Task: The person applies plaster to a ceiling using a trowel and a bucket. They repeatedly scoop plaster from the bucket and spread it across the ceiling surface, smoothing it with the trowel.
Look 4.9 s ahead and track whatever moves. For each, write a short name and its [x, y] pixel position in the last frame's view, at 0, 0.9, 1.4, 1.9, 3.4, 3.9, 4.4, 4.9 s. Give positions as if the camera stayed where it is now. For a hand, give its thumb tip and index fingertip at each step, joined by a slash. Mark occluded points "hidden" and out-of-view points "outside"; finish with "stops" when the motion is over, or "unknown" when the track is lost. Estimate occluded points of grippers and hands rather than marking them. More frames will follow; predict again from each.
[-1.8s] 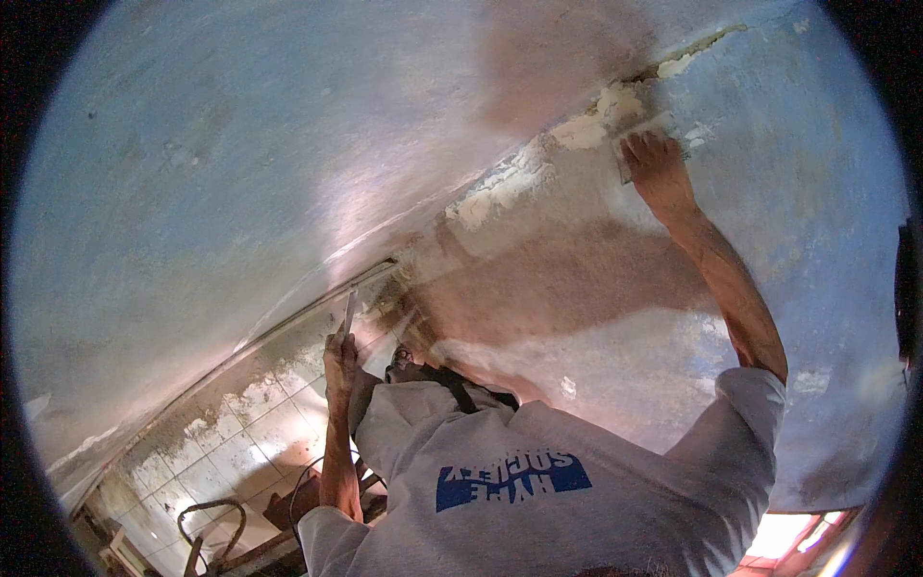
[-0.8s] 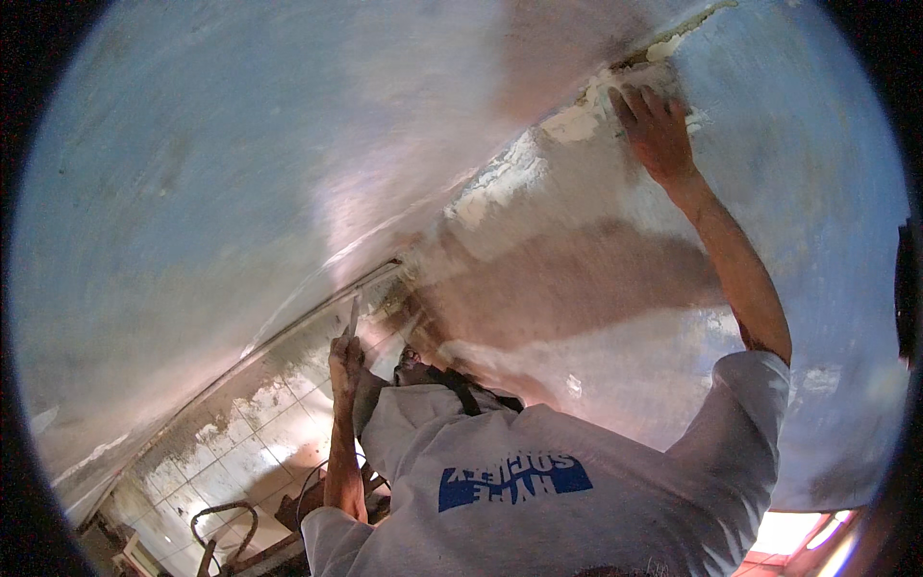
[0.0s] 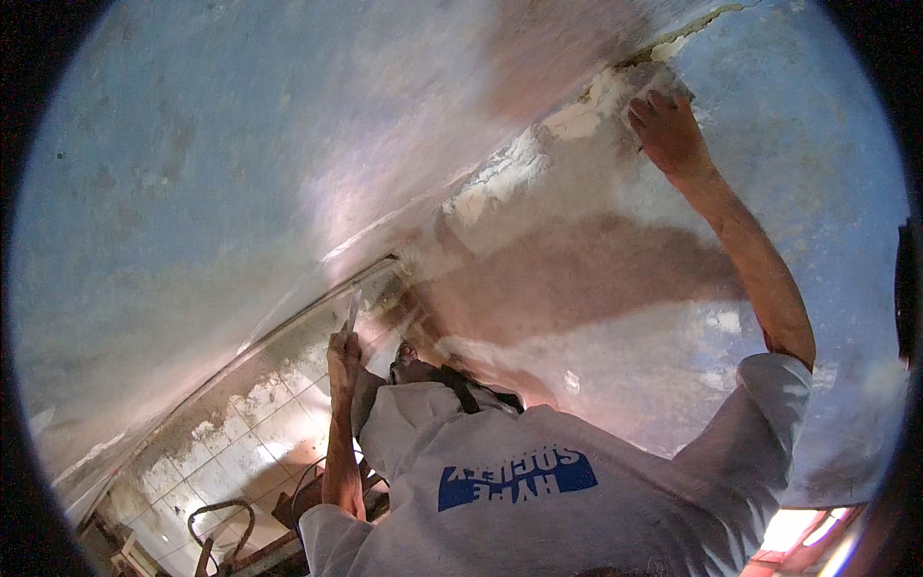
rectangular plastering scraper: [656, 98] [672, 121] [629, 117] [658, 99] [516, 545] [578, 508] [561, 275] [572, 156]
putty knife with handle: [352, 317] [347, 326] [341, 326] [342, 323] [391, 314] [396, 314] [397, 291] [382, 304]
left hand: [354, 337]/[354, 338] [349, 344]/[352, 345] [344, 344]/[346, 345] [345, 342]/[347, 345] [383, 333]/[381, 335] [390, 332]/[386, 336] [390, 311]/[385, 312] [379, 324]/[376, 327]
right hand: [652, 130]/[636, 107] [659, 142]/[646, 102] [618, 138]/[609, 104] [635, 118]/[629, 84] [570, 548]/[552, 540] [605, 521]/[598, 500] [571, 281]/[568, 281] [584, 148]/[583, 146]

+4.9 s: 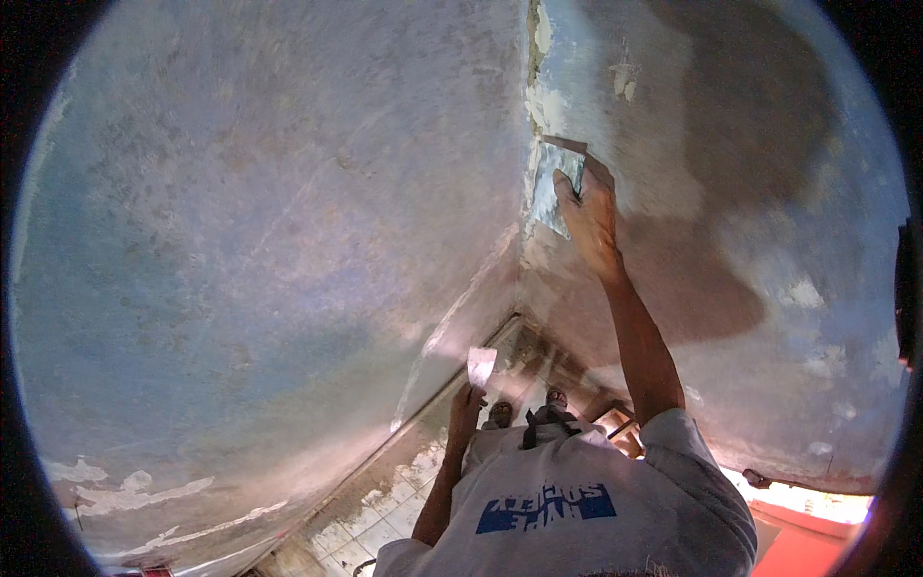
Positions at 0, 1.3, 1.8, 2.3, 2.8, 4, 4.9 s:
rectangular plastering scraper: [557, 189] [579, 216] [604, 399] [627, 496] [626, 493] [545, 440] [537, 249]
putty knife with handle: [480, 371] [473, 369] [499, 372] [530, 391] [511, 389] [480, 382] [434, 406]
small white plaster bucket: hidden hidden [656, 491] [656, 491] [656, 491] [539, 393] [489, 403]
left hand: [480, 389]/[482, 391] [473, 389]/[477, 391] [503, 394]/[501, 398] [532, 414]/[528, 415] [523, 415]/[522, 415] [503, 401]/[499, 403] [460, 422]/[459, 421]
right hand: [559, 177]/[566, 171] [583, 209]/[583, 206] [613, 405]/[610, 397] [633, 499]/[636, 497] [626, 500]/[634, 494] [553, 443]/[556, 432] [541, 261]/[541, 257]

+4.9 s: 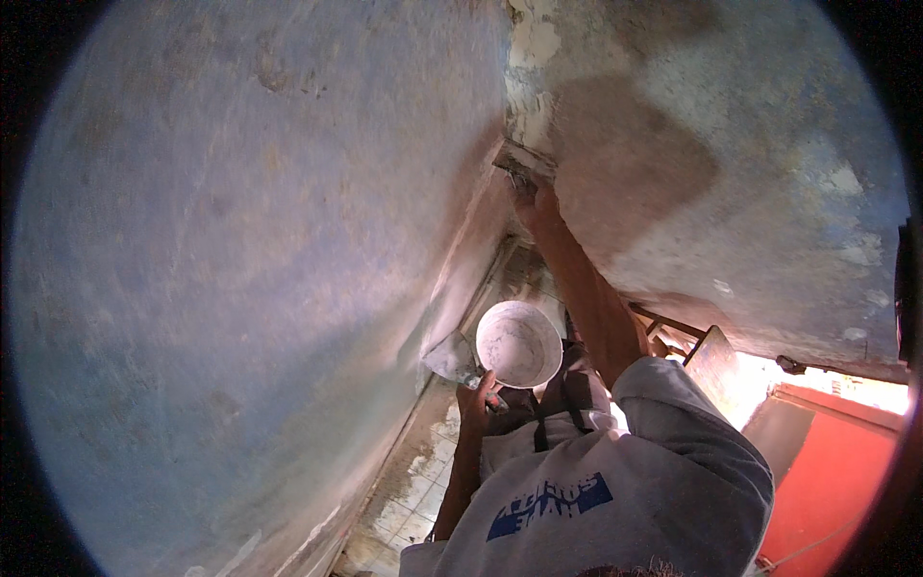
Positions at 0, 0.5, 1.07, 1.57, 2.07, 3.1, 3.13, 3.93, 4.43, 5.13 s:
rectangular plastering scraper: [525, 162] [531, 146] [618, 239] [608, 276] [552, 280] [619, 230] [610, 224] [552, 279] [547, 238] [624, 285]
putty knife with handle: [457, 364] [457, 359] [464, 317] [451, 307] [436, 302] [414, 319] [413, 316] [438, 295] [431, 307] [433, 290]
small white plaster bucket: [518, 345] [520, 343] [542, 298] [558, 280] [591, 281] [584, 302] [581, 297] [554, 251] [545, 253] [534, 234]
left hand: [491, 374]/[489, 372] [493, 372]/[489, 367] [502, 341]/[492, 329] [512, 340]/[493, 319] [515, 345]/[493, 323] [500, 346]/[482, 331] [502, 344]/[483, 331] [513, 317]/[500, 310] [503, 320]/[491, 313] [498, 305]/[486, 300]
right hand: [534, 174]/[531, 170] [539, 163]/[537, 155] [639, 251]/[629, 231] [616, 290]/[619, 272] [577, 293]/[570, 239] [664, 263]/[657, 238] [655, 254]/[649, 235] [563, 293]/[558, 270] [571, 258]/[587, 248] [642, 282]/[628, 265]

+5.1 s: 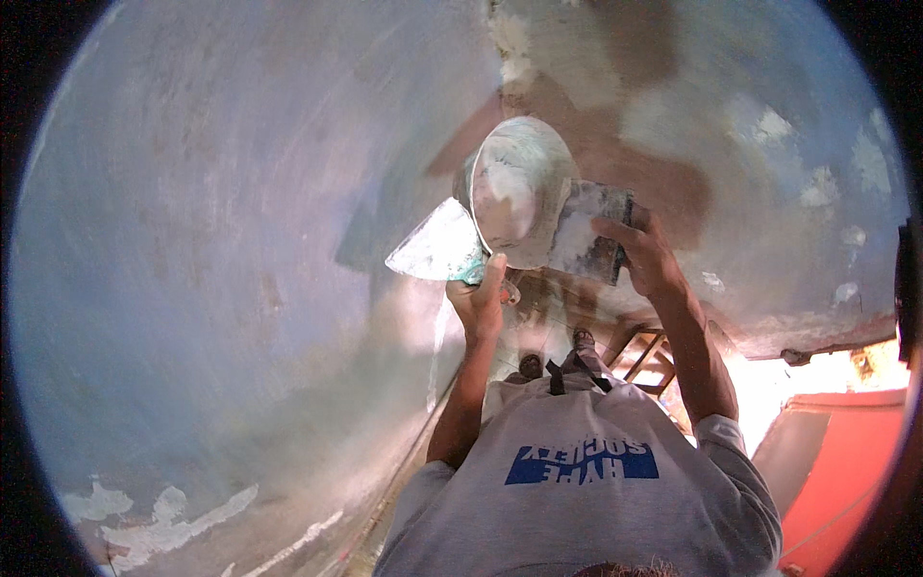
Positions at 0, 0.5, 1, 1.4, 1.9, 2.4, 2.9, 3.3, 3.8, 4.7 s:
rectangular plastering scraper: [591, 231] [541, 186] [519, 207] [566, 185] [526, 203] [563, 217] [542, 236] [639, 233] [633, 315] [708, 402]
putty knife with handle: [446, 250] [472, 259] [459, 246] [449, 240] [461, 242] [448, 221] [457, 222] [459, 218] [545, 258] [527, 291]
small white plaster bucket: [516, 192] [509, 189] [534, 191] [536, 195] [545, 197] [553, 210] [553, 215] [555, 219] [614, 279] [717, 380]
left hand: [496, 259]/[487, 259] [504, 268]/[489, 248] [500, 266]/[494, 260] [496, 256]/[492, 260] [501, 259]/[496, 260] [486, 242]/[488, 249] [495, 244]/[495, 246] [494, 238]/[494, 242] [567, 286]/[562, 281] [524, 302]/[526, 313]
right hand: [603, 223]/[594, 218] [535, 173]/[537, 183] [525, 220]/[514, 186] [571, 192]/[575, 186] [530, 218]/[520, 183] [574, 234]/[553, 211] [555, 250]/[530, 240] [653, 220]/[642, 221] [646, 307]/[635, 304] [715, 402]/[709, 406]

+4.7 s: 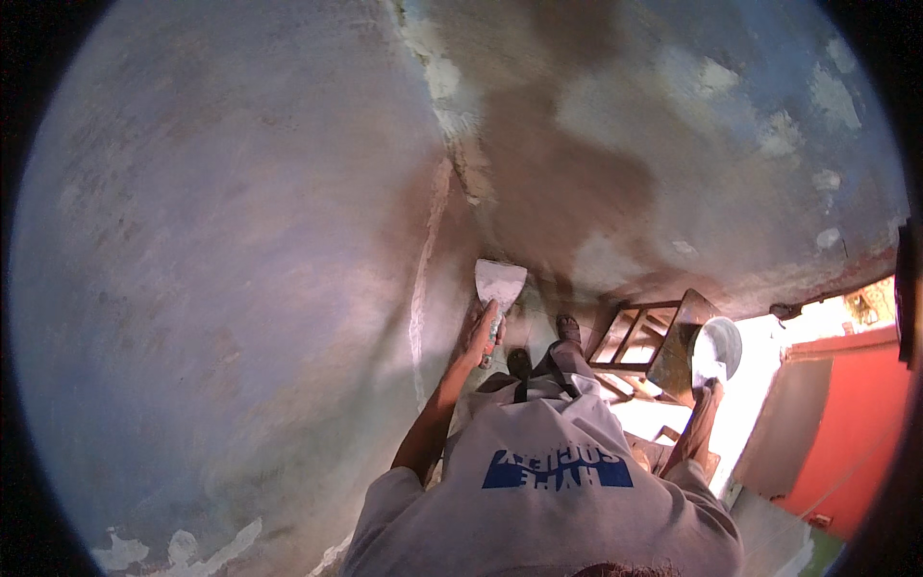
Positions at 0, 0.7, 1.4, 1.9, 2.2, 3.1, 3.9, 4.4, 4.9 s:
rectangular plastering scraper: [708, 374] [552, 260] [557, 212] [545, 201] [550, 206] [545, 250] [561, 225] [574, 220] [565, 227]
putty knife with handle: [498, 290] [492, 285] [480, 275] [479, 276] [484, 275] [483, 256] [486, 299] [490, 305] [494, 309]
left hand: [495, 301]/[500, 312] [482, 297]/[492, 295] [466, 291]/[473, 291] [467, 291]/[474, 291] [464, 290]/[472, 288] [474, 290]/[473, 256] [485, 320]/[488, 315] [488, 326]/[493, 320] [491, 328]/[496, 331]
right hand: [715, 373]/[710, 377] [587, 270]/[568, 251] [566, 231]/[559, 217] [564, 202]/[552, 185] [567, 206]/[560, 199] [558, 250]/[547, 244] [577, 233]/[565, 224] [587, 234]/[577, 230] [575, 240]/[565, 235]

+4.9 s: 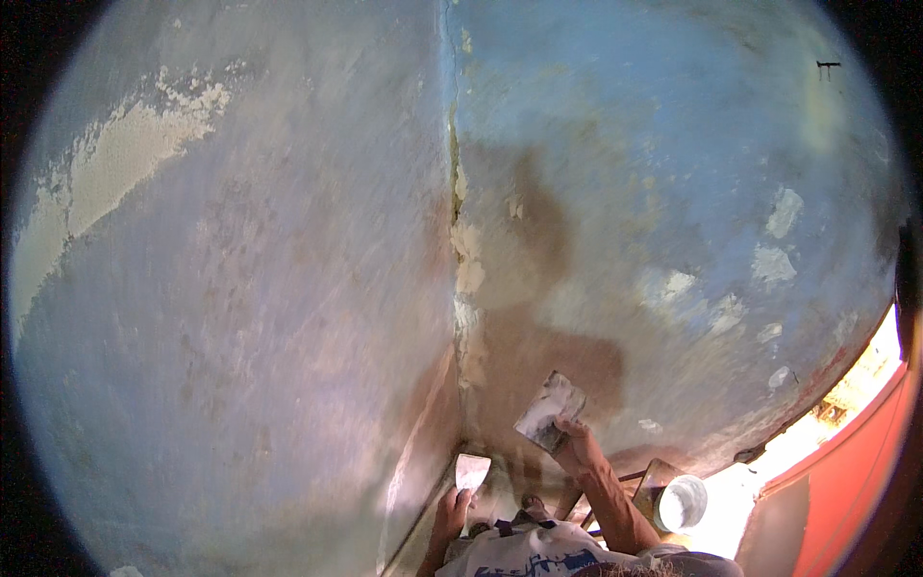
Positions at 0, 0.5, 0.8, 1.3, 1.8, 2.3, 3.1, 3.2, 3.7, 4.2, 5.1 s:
rectangular plastering scraper: [549, 410] [579, 175] [568, 81] [566, 88] [616, 126] [641, 224] [633, 162] [641, 185] [639, 194] [635, 123] [653, 187]
putty knife with handle: [470, 476] [474, 476] [468, 475] [451, 472] [468, 474] stops
right hand: [557, 420]/[548, 416] [597, 205]/[595, 167] [580, 111]/[564, 70] [580, 108]/[561, 72] [632, 153]/[608, 115] [658, 249]/[653, 208] [644, 182]/[628, 150] [654, 204]/[639, 169] [634, 222]/[630, 179] [641, 146]/[638, 115] [668, 217]/[659, 180]

